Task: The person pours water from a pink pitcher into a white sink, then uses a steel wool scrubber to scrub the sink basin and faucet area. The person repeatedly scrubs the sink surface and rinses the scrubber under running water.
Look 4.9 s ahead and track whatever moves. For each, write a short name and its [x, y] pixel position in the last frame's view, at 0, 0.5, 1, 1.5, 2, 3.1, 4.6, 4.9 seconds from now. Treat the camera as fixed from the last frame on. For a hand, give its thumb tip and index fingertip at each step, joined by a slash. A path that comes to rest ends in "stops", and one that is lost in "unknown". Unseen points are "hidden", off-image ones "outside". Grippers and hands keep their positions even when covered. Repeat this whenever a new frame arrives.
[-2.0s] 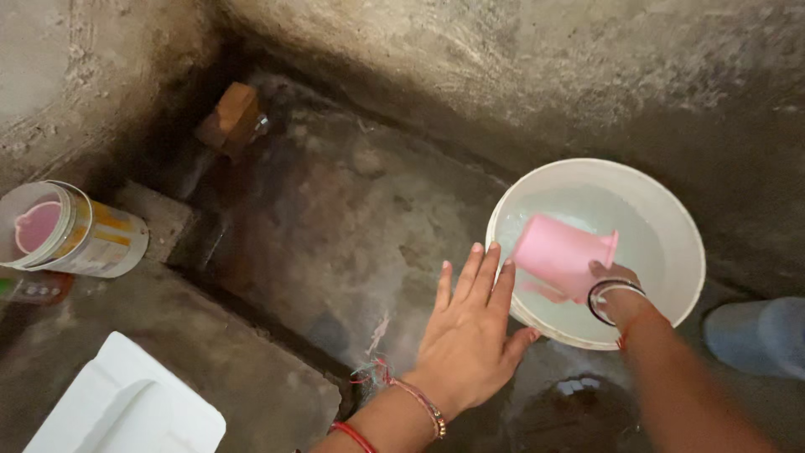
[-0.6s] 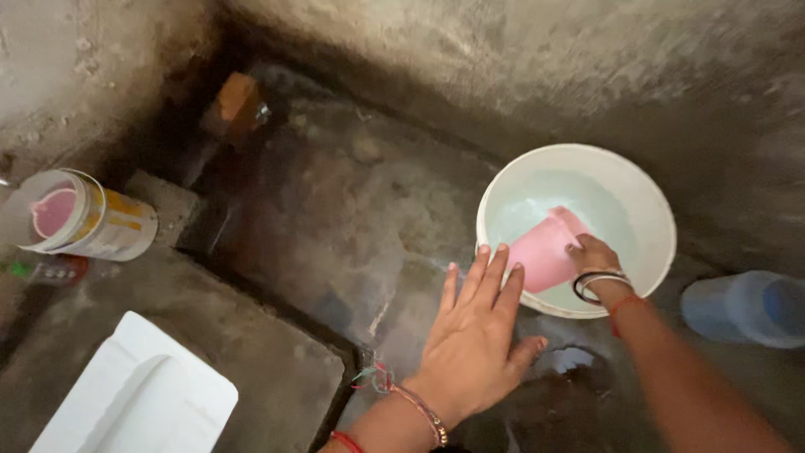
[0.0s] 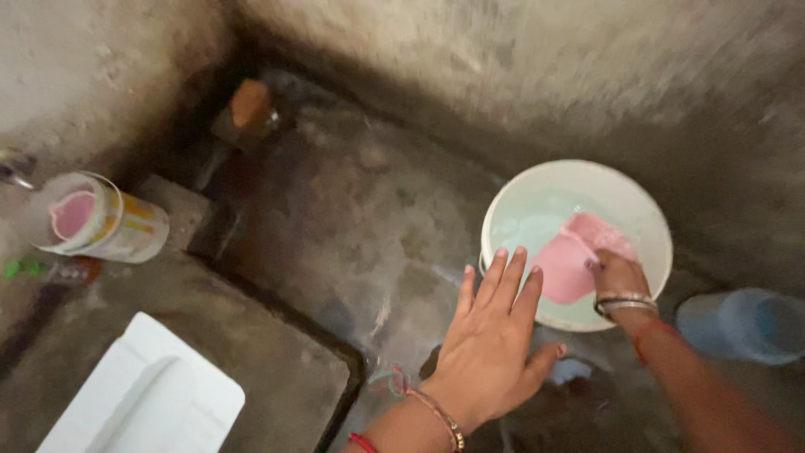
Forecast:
pink plastic pitcher: [577, 258] [646, 254] outside hidden hidden hidden hidden hidden
left hand: [558, 353]/[532, 271] [667, 384]/[633, 246] unknown
right hand: [589, 262]/[594, 260] [664, 281]/[657, 263] outside unknown

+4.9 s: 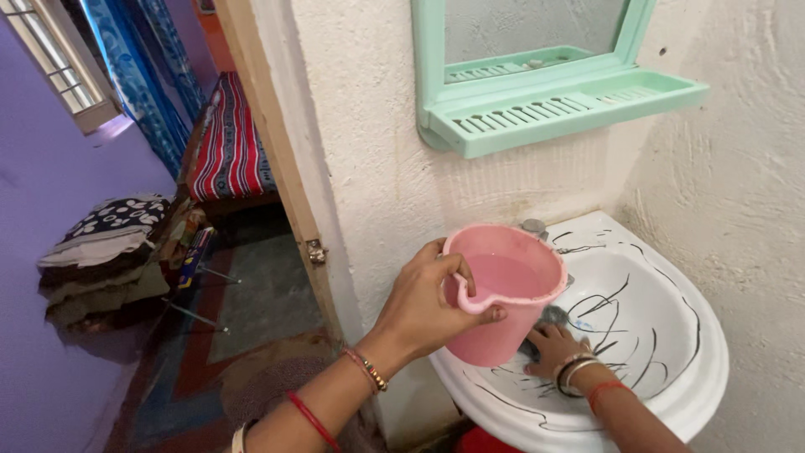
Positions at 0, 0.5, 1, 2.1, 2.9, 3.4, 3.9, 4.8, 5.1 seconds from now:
pink plastic pitcher: [501, 292] [539, 294] [571, 311] [456, 247] [463, 252] stops
steel wool scrubber: [546, 328] [624, 296] hidden [589, 242] [585, 239] [552, 264] [578, 241] [658, 272] [666, 298]
left hand: [501, 319]/[464, 293] [546, 308]/[512, 276] [613, 294]/[594, 265] [452, 278]/[432, 263] [457, 286]/[436, 268] [460, 288]/[437, 265] [459, 289]/[445, 245] [455, 286]/[458, 261] [461, 288]/[469, 269]
right hand: [529, 376]/[524, 331] [629, 286]/[620, 283] [620, 284]/[614, 281] [579, 247]/[579, 235] [575, 246]/[574, 241] [566, 255]/[559, 243] [572, 250]/[565, 239] [667, 284]/[658, 258] [670, 317]/[659, 288]

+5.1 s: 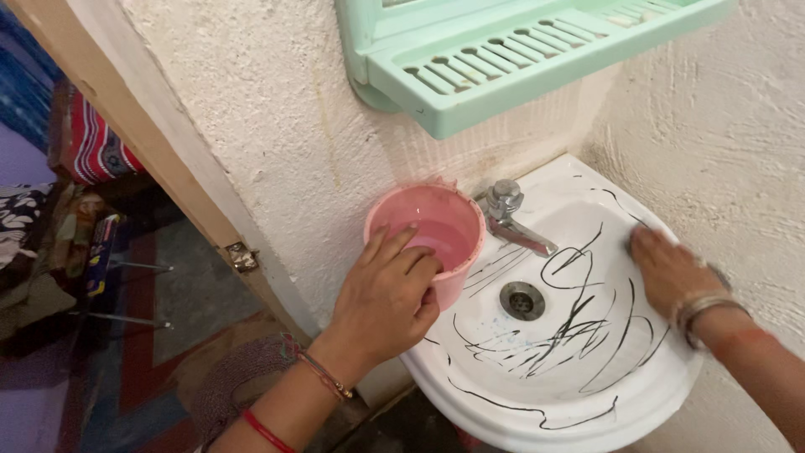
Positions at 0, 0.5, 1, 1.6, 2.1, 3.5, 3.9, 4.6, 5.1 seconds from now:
steel wool scrubber: [639, 243] [661, 280] [660, 255] [653, 241] [644, 239] [589, 187] [577, 180] [632, 225] [642, 233]
left hand: [427, 289]/[434, 264] [436, 290]/[430, 271] [440, 293]/[429, 274] [446, 295]/[432, 269] [445, 297]/[444, 248] [547, 253]/[551, 253] [550, 255]/[552, 252] stops
right hand: [647, 266]/[632, 234] [675, 301]/[661, 270] [683, 269]/[665, 246] [664, 255]/[648, 232] [659, 252]/[641, 231] [590, 189]/[587, 186] [577, 176]/[577, 176] [632, 227]/[623, 224] [645, 232]/[646, 233]

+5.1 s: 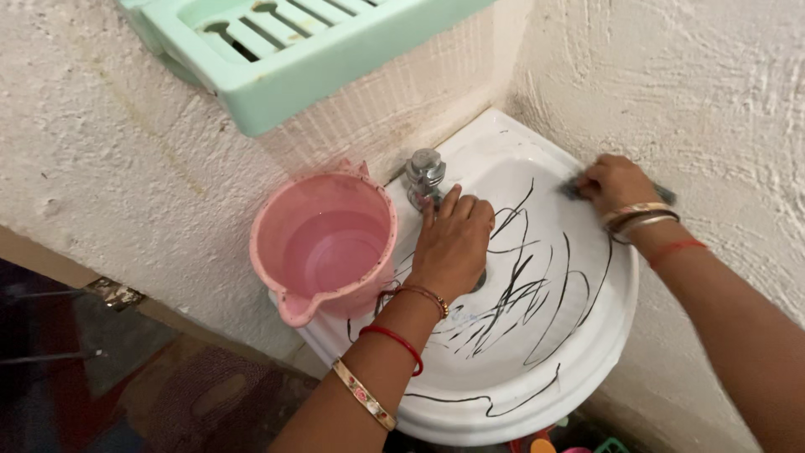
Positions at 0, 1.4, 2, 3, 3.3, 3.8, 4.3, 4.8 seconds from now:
steel wool scrubber: [577, 189] [594, 279] [617, 213] [595, 213] [556, 283] [555, 269] [582, 243] [573, 213]
left hand: [476, 234]/[486, 226] [483, 228]/[487, 222] [487, 228]/[490, 225] stops
right hand: [580, 187]/[582, 187] [565, 292]/[561, 286] [559, 240]/[566, 232] [541, 226]/[543, 227] [511, 297]/[510, 297] [513, 289]/[516, 285] [537, 272]/[548, 269] [527, 227]/[528, 226]

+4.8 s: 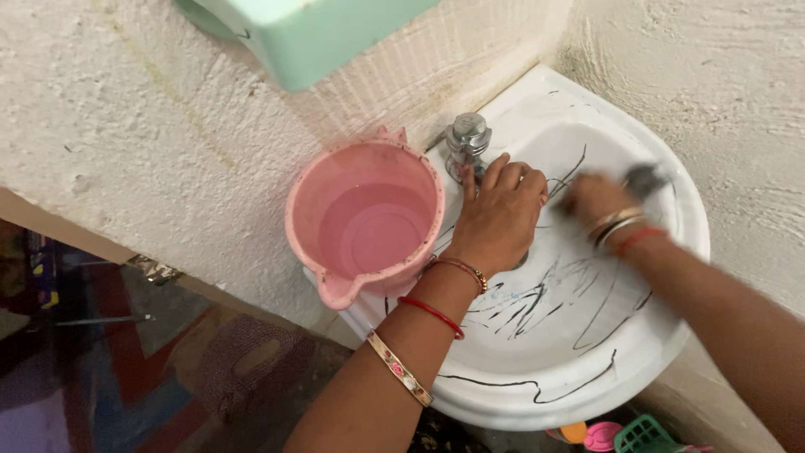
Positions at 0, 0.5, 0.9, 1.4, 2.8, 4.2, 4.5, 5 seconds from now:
steel wool scrubber: [623, 187] [643, 164] [608, 213] [635, 262] [624, 242] [565, 270] [587, 266] [550, 283]
right hand: [568, 202]/[570, 202] [585, 178]/[582, 180] [548, 243]/[557, 242] [612, 282]/[605, 280] [574, 266]/[568, 266] [474, 280]/[481, 269] [500, 288]/[500, 282] [485, 271]/[485, 268]

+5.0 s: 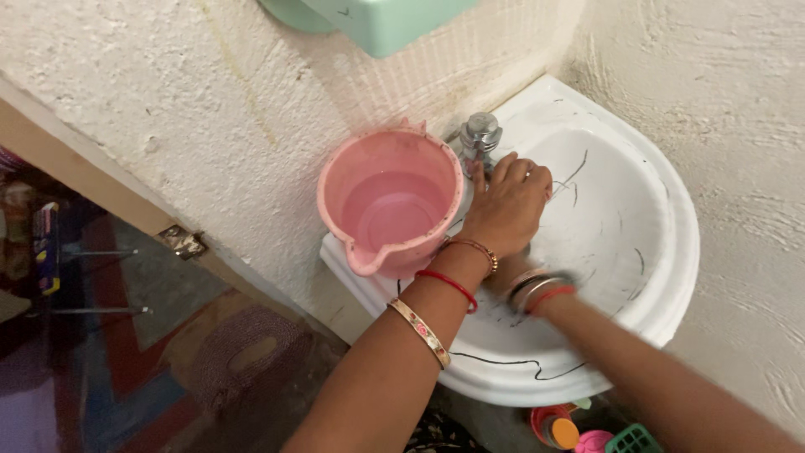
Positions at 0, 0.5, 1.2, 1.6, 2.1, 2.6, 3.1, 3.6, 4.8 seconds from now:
steel wool scrubber: [553, 278] [631, 262] [599, 272] [566, 314] [623, 285] [622, 232] [629, 187] [596, 176] [596, 287]
right hand: [491, 267]/[491, 264] [559, 289]/[566, 284] [545, 294]/[549, 289] [581, 323]/[568, 317] [625, 291]/[626, 288] [613, 248]/[621, 234] [591, 193]/[594, 187] [560, 182]/[558, 178] [599, 292]/[588, 290]

